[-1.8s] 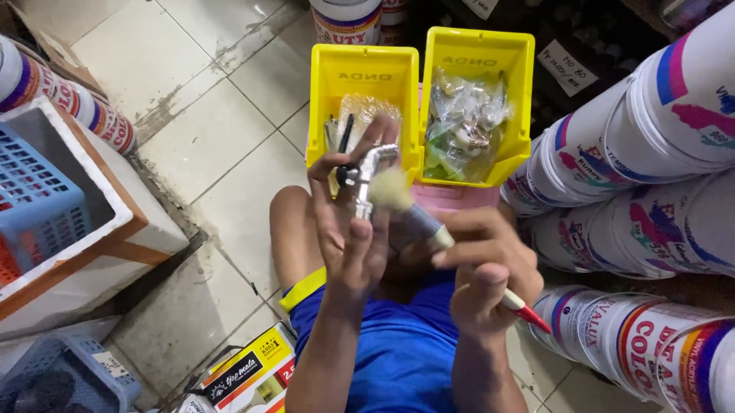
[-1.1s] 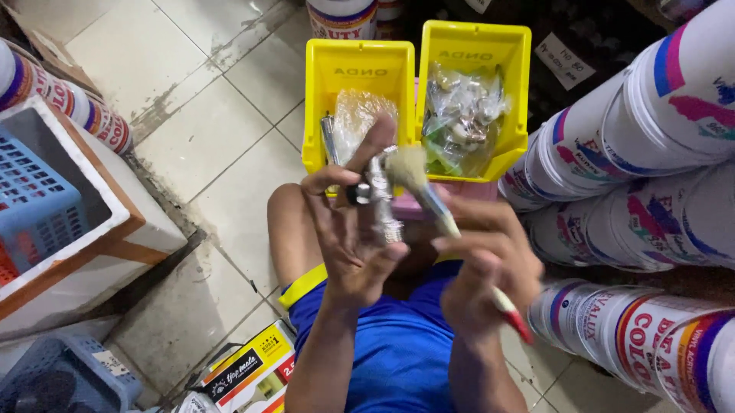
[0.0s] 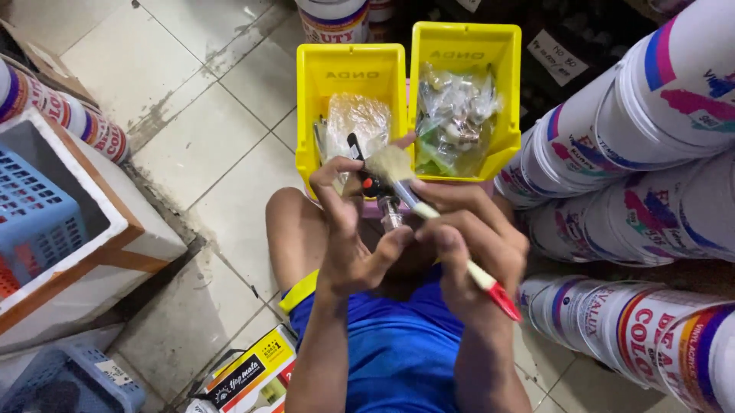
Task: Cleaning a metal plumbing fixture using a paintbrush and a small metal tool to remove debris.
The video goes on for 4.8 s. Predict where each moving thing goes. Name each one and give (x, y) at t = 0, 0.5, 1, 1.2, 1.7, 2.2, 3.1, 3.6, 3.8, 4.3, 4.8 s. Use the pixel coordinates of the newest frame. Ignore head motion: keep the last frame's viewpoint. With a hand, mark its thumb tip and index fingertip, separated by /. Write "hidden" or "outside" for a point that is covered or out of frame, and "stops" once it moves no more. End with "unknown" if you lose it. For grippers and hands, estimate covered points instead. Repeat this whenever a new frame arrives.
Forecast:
chrome faucet with black lever: (377, 190) (364, 195) (375, 212) (381, 212) (392, 205) (401, 204) (414, 227) (429, 236) (409, 231) (425, 233) (425, 240)
paintbrush with red-tipped handle: (436, 224) (480, 271) (482, 230) (489, 229) (497, 248) (504, 234) (525, 234) (533, 263) (536, 245) (530, 249) (541, 249)
left hand: (406, 236)/(362, 165) (396, 241)/(349, 154) (404, 259)/(370, 152) (408, 262)/(383, 148) (394, 264)/(396, 152) (426, 256)/(387, 168) (433, 289)/(412, 195) (428, 312)/(424, 187) (422, 298)/(406, 186) (439, 305)/(424, 189) (443, 312)/(423, 195)
right hand: (435, 231)/(419, 242) (526, 275)/(484, 301) (512, 196)/(481, 240) (527, 200)/(491, 238) (539, 227)/(504, 263) (552, 236)/(495, 239) (600, 240)/(527, 241) (631, 261)/(552, 288) (620, 250)/(539, 254) (611, 236)/(541, 262) (624, 245)/(550, 263)

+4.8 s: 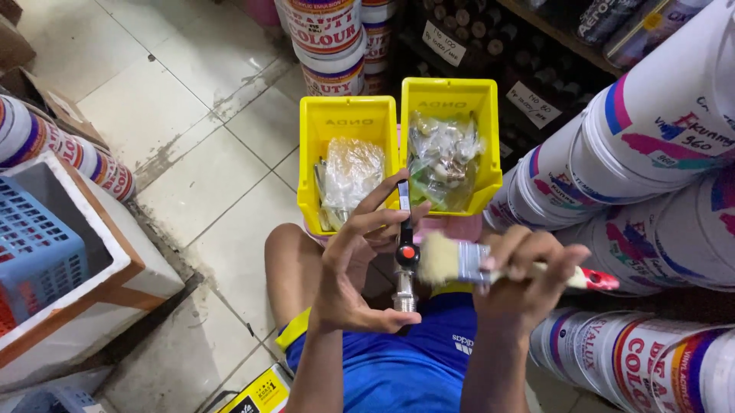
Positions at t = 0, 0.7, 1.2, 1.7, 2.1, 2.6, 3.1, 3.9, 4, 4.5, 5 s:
chrome faucet with black lever: (407, 257) (410, 257) (409, 256) (402, 262) (403, 257) (401, 255) (397, 261) (396, 258) (398, 251) (350, 200) (360, 201)
paintbrush with red-tipped handle: (513, 267) (512, 263) (504, 263) (504, 263) (508, 282) (507, 270) (510, 282) (498, 256) (492, 244) (429, 228) (419, 253)
left hand: (423, 324)/(404, 216) (426, 334)/(407, 217) (427, 332)/(409, 218) (420, 333)/(401, 223) (417, 325)/(399, 217) (414, 323)/(401, 217) (407, 328)/(397, 220) (408, 326)/(396, 218) (413, 318)/(399, 211) (311, 209)/(351, 161) (332, 208)/(362, 171)
right hand: (584, 262)/(521, 280) (581, 259)/(521, 276) (572, 247)/(517, 274) (571, 261)/(510, 274) (588, 275)/(520, 295) (574, 273)/(507, 280) (586, 288)/(517, 299) (560, 258)/(504, 266) (554, 242)/(496, 237) (432, 236)/(414, 230) (421, 260)/(404, 233)

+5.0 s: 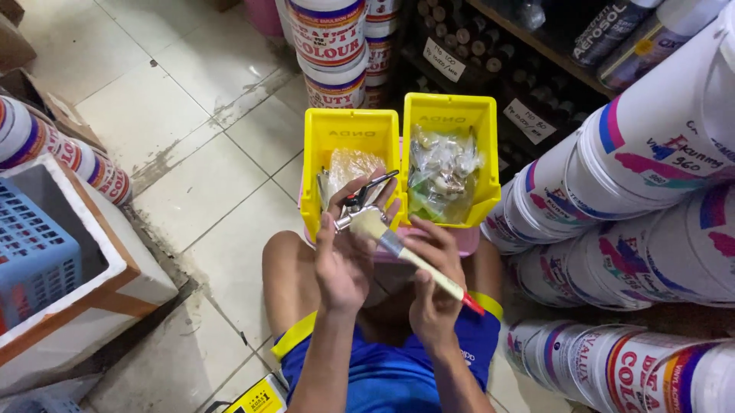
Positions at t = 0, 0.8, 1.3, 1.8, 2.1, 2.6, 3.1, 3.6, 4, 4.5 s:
chrome faucet with black lever: (358, 209) (360, 209) (359, 211) (363, 221) (364, 218) (372, 214) (368, 223) (365, 220) (375, 221) (374, 223)
paintbrush with red-tipped handle: (416, 260) (416, 255) (398, 276) (416, 273) (417, 279) (422, 272) (445, 258) (434, 276) (441, 263) (461, 242)
left hand: (331, 216)/(360, 180) (341, 213)/(373, 185) (337, 218)/(371, 193) (346, 218)/(381, 207) (345, 219)/(369, 204) (372, 242)/(385, 185) (381, 230)/(381, 214) (359, 216)/(368, 212) (359, 232)/(373, 210) (375, 232)/(375, 204)
right hand: (418, 267)/(401, 241) (413, 260)/(412, 238) (395, 286)/(391, 263) (417, 280)/(412, 261) (417, 283)/(413, 265) (422, 278)/(420, 260) (444, 257)/(439, 238) (432, 292)/(420, 272) (432, 265)/(417, 262) (452, 245)/(442, 244)

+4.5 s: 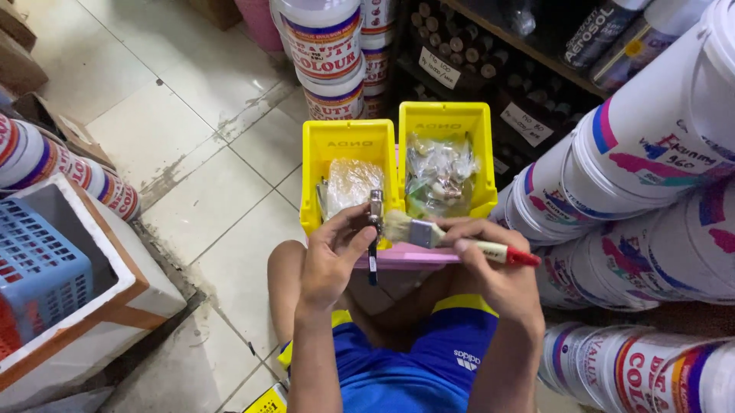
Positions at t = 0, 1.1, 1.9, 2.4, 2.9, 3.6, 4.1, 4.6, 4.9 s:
chrome faucet with black lever: (374, 225) (369, 230) (366, 223) (381, 216) (382, 269) (387, 242) (386, 243) (378, 226) (373, 232)
paintbrush with red-tipped handle: (459, 242) (464, 231) (447, 238) (435, 242) (457, 274) (450, 259) (453, 272) (457, 260) (455, 256)
left hand: (375, 233)/(375, 205) (387, 240)/(384, 215) (378, 232)/(375, 208) (388, 224)/(382, 196) (388, 286)/(375, 254) (392, 259)/(383, 227) (389, 258)/(378, 224) (385, 249)/(369, 214) (378, 255)/(359, 222)
right hand: (450, 244)/(440, 244) (460, 223)/(442, 226) (433, 236)/(420, 239) (427, 245)/(410, 243) (458, 274)/(443, 277) (448, 261)/(433, 256) (465, 272)/(448, 271) (468, 264)/(450, 260) (471, 256)/(454, 254)

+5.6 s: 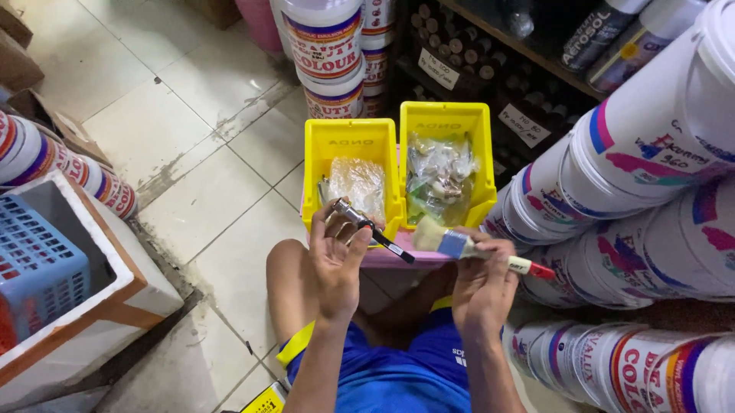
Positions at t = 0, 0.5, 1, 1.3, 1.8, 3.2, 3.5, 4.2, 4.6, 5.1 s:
chrome faucet with black lever: (365, 225) (375, 227) (349, 241) (350, 243) (356, 243) (366, 241) (367, 239) (384, 217) (386, 203) (384, 208)
paintbrush with red-tipped handle: (482, 251) (457, 250) (483, 231) (451, 240) (455, 240) (431, 235) stops
left hand: (370, 235)/(342, 201) (381, 238)/(354, 204) (348, 246)/(326, 220) (351, 247)/(329, 220) (357, 249)/(334, 223) (378, 250)/(356, 220) (375, 249)/(354, 218) (394, 224)/(374, 190) (379, 198)/(367, 161) (377, 201)/(372, 165)
right hand: (504, 251)/(483, 251) (483, 246)/(458, 249) (500, 226)/(491, 229) (457, 235)/(456, 241) (453, 236)/(461, 262) unknown

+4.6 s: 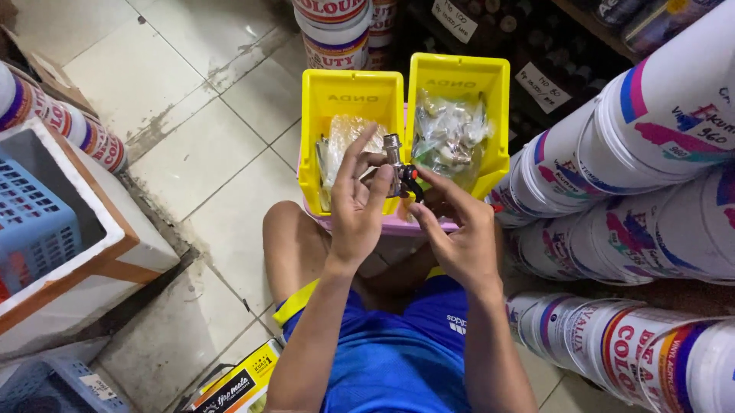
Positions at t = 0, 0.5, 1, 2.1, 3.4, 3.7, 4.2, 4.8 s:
chrome faucet with black lever: (400, 176) (397, 180) (391, 190) (379, 173) (386, 184) (396, 216) (397, 208) (401, 211)
paintbrush with red-tipped handle: (449, 210) (449, 210) hidden (457, 218) (450, 215) (462, 201) (475, 214) (463, 203)
left hand: (393, 170)/(380, 128) (389, 173)/(385, 133) (390, 157)/(414, 159) (373, 169)/(392, 140) (399, 197)/(395, 158) (412, 224)/(398, 210) (396, 205)/(399, 199) (391, 212)/(398, 202)
right hand: (412, 208)/(417, 168) (407, 216)/(412, 174) (418, 216)/(407, 185) (460, 227)/(456, 212) (458, 225)/(445, 203) (467, 208)/(459, 185) (478, 222)/(477, 196) (462, 219)/(455, 188)

